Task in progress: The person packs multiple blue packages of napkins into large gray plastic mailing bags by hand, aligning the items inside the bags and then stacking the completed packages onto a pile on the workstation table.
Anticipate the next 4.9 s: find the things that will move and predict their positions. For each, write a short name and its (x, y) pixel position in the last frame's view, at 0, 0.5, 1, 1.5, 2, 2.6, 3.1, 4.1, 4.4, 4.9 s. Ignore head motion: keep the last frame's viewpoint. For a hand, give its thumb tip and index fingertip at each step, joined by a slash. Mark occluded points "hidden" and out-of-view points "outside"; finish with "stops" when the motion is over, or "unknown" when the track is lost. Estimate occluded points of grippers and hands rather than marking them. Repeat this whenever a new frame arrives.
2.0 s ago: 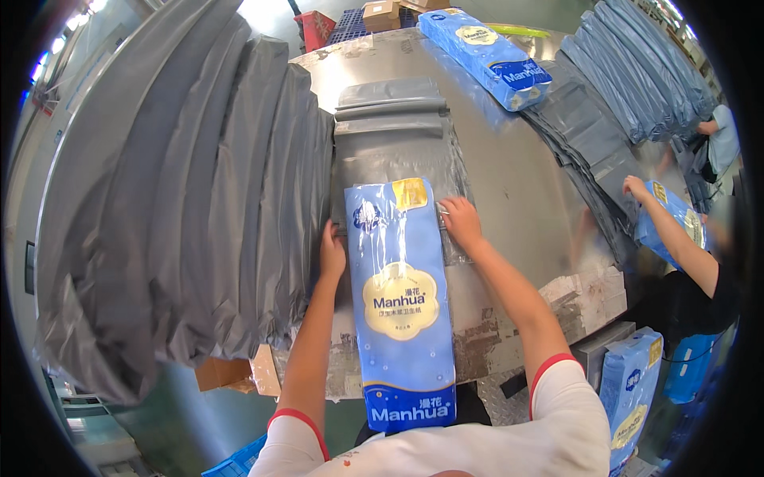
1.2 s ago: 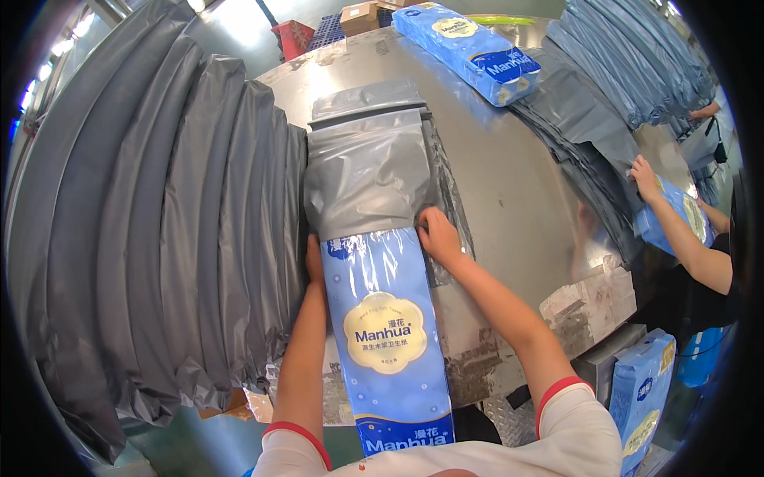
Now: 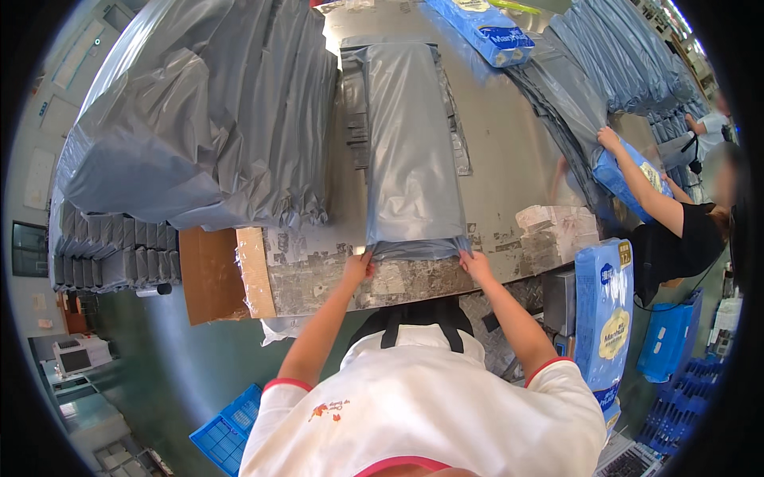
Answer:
blue Manhua napkin package: (604, 330) (604, 330) (604, 330) (604, 330) (604, 330) (604, 330) (604, 330) (604, 330) (582, 209) (522, 194)
gray plastic mailing bag: (409, 149) (414, 155) (417, 156) (411, 141) (413, 132) (412, 125) (416, 72) (123, 20) stops
left hand: (372, 253)/(374, 263) (365, 306)/(371, 306) (272, 277)/(269, 261) unknown
right hand: (460, 251)/(461, 261) (464, 248)/(464, 255) (488, 240)/(481, 221) (459, 237)/(447, 228) (471, 219)/(470, 219) (458, 171)/(445, 174) (519, 217)/(487, 196) (456, 185)/(468, 160) (616, 245)/(618, 259) (542, 231)/(534, 234)

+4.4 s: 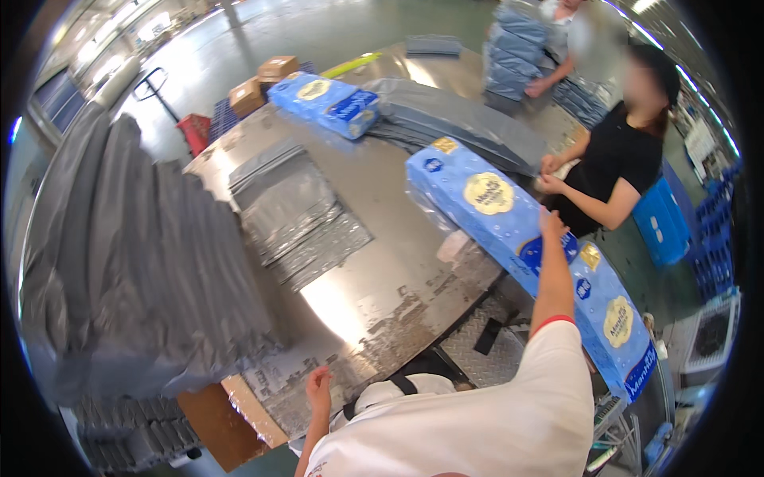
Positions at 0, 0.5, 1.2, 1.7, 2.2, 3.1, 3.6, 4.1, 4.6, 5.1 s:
blue Manhua napkin package: (489, 205) (424, 236) (338, 288) (332, 279) (332, 279) (402, 371) hidden hidden hidden hidden
gray plastic mailing bag: (290, 211) (290, 211) (290, 211) (278, 194) (281, 200) (334, 286) (306, 252) (306, 252) (302, 236) (305, 232)
left hand: (326, 376)/(327, 371) (384, 277)/(396, 280) (335, 345)/(346, 340) (270, 247)/(264, 236) (269, 248)/(267, 248) (375, 392)/(371, 392) (347, 383)/(353, 389) (268, 398)/(261, 385) (306, 338)/(308, 331) (298, 295)/(303, 292)
right hand: (543, 207)/(554, 215) (470, 247)/(467, 252) (375, 288)/(374, 279) (325, 199)/(322, 197) (329, 204)/(329, 199) (441, 345)/(441, 343) (413, 325)/(424, 332) (404, 293)/(386, 286) (391, 282)/(390, 280) (356, 253)/(356, 251)

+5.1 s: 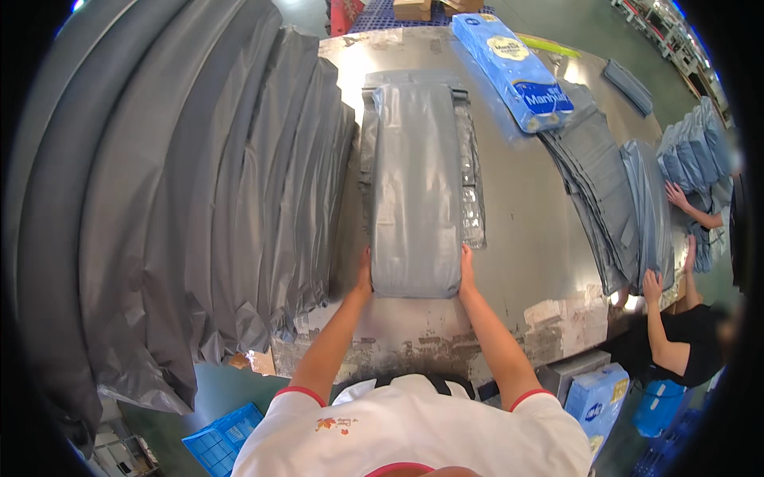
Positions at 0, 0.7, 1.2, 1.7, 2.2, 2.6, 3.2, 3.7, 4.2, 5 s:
blue Manhua napkin package: (596, 408) (596, 408) (596, 408) (596, 408) (592, 364) (582, 326) (513, 273) (421, 256) (411, 253) (411, 253)
gray plastic mailing bag: (417, 191) (379, 155) (91, 47) (85, 67) (85, 67) (85, 67) hidden hidden hidden hidden
gray plastic mailing bag: hidden hidden (415, 142) (415, 142) (415, 142) (415, 142) (415, 142) (415, 142) (409, 126) (406, 132)
left hand: (372, 253)/(377, 249) (344, 463)/(284, 381) unknown
right hand: (456, 252)/(455, 246) (498, 375)/(485, 312) unknown

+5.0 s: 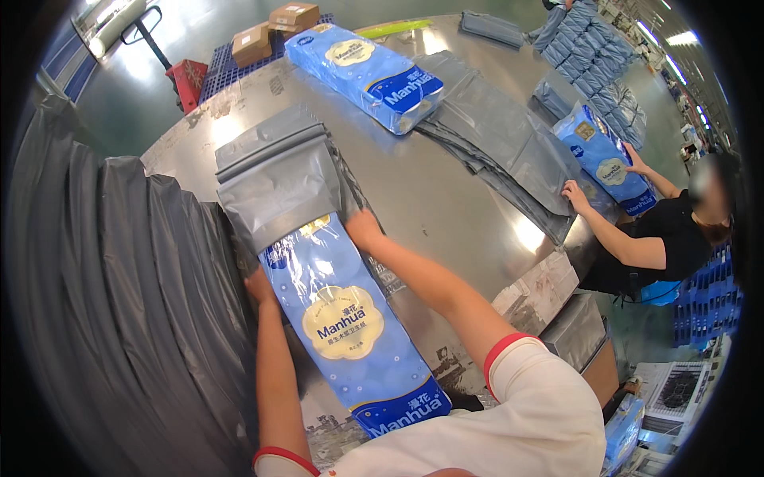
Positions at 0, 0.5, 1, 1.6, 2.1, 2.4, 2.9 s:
blue Manhua napkin package: (343, 324) (413, 424) hidden hidden hidden hidden hidden
gray plastic mailing bag: (282, 197) (355, 325) (327, 275) (338, 278) (338, 278) (331, 265) (320, 255)
left hand: (267, 266)/(264, 264) (378, 439)/(372, 439) (344, 392)/(352, 397) (382, 437)/(384, 431) (268, 467)/(272, 461) (340, 402)/(356, 389) (315, 367)/(319, 361)
right hand: (352, 230)/(355, 230) (448, 399)/(451, 393) (433, 345)/(436, 353) (387, 426)/(394, 424) (456, 357)/(448, 349) (432, 360)/(409, 367) (412, 312)/(409, 316)

